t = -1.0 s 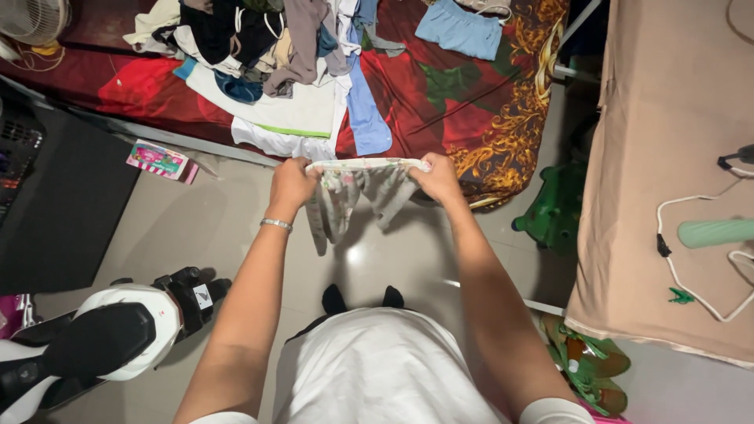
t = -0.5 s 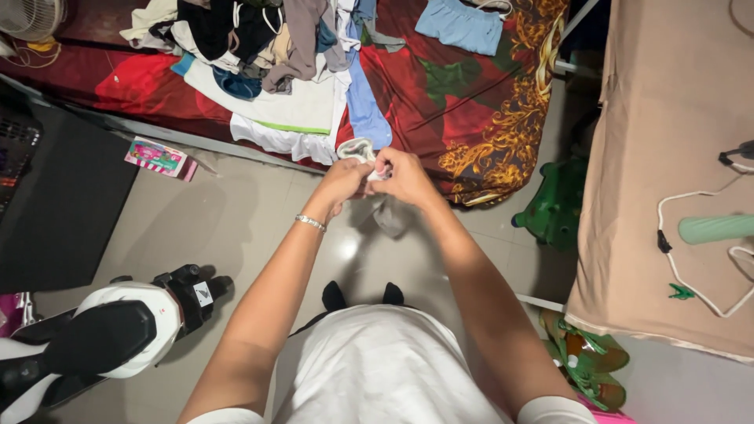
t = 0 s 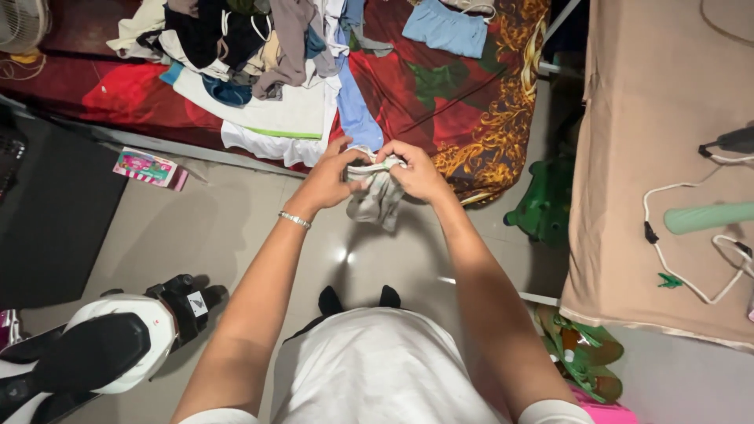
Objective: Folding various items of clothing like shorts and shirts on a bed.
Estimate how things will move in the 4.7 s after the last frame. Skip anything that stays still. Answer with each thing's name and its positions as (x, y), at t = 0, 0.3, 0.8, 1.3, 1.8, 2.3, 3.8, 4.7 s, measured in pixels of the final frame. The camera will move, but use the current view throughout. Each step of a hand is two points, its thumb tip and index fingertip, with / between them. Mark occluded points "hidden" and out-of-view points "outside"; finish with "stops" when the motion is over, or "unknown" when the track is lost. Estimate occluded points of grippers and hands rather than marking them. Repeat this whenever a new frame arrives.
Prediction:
white floral children's pants: (375, 192) (374, 194) (360, 171) (358, 160) (399, 89) (397, 86) (405, 50) (408, 18)
left hand: (366, 185)/(370, 159) (360, 190)/(348, 187) (346, 160)/(339, 153) (342, 144)/(342, 134) (387, 44)/(389, 34) (378, 100)/(371, 96) (391, 68)/(391, 64) (415, 14)/(415, 35)
right hand: (393, 170)/(376, 160) (387, 179)/(383, 166) (399, 156)/(397, 146) (405, 134)/(401, 115) (447, 55)/(449, 37) (411, 127)/(411, 124) (425, 77)/(423, 72) (395, 62)/(396, 45)

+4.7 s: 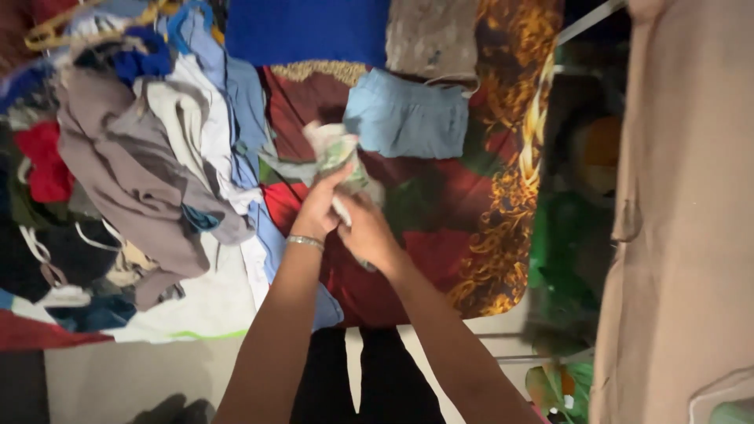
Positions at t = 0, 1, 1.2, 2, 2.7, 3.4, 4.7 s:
white floral children's pants: (344, 167) outside outside (428, 12) stops
bunch of mixed clothes with hangers: (171, 159) (171, 159) (171, 159) (189, 172) (183, 158) (172, 149) (161, 150)
left hand: (353, 158)/(360, 166) outside (416, 30)/outside (228, 149)/(214, 122) (136, 166)/(67, 129) (173, 157)/(111, 123) (164, 157)/(112, 123)
right hand: (338, 223)/(333, 193) outside (437, 35)/(463, 0) (253, 139)/(252, 127) (232, 135)/(267, 114) (252, 112)/(284, 88) (199, 156)/(198, 132)

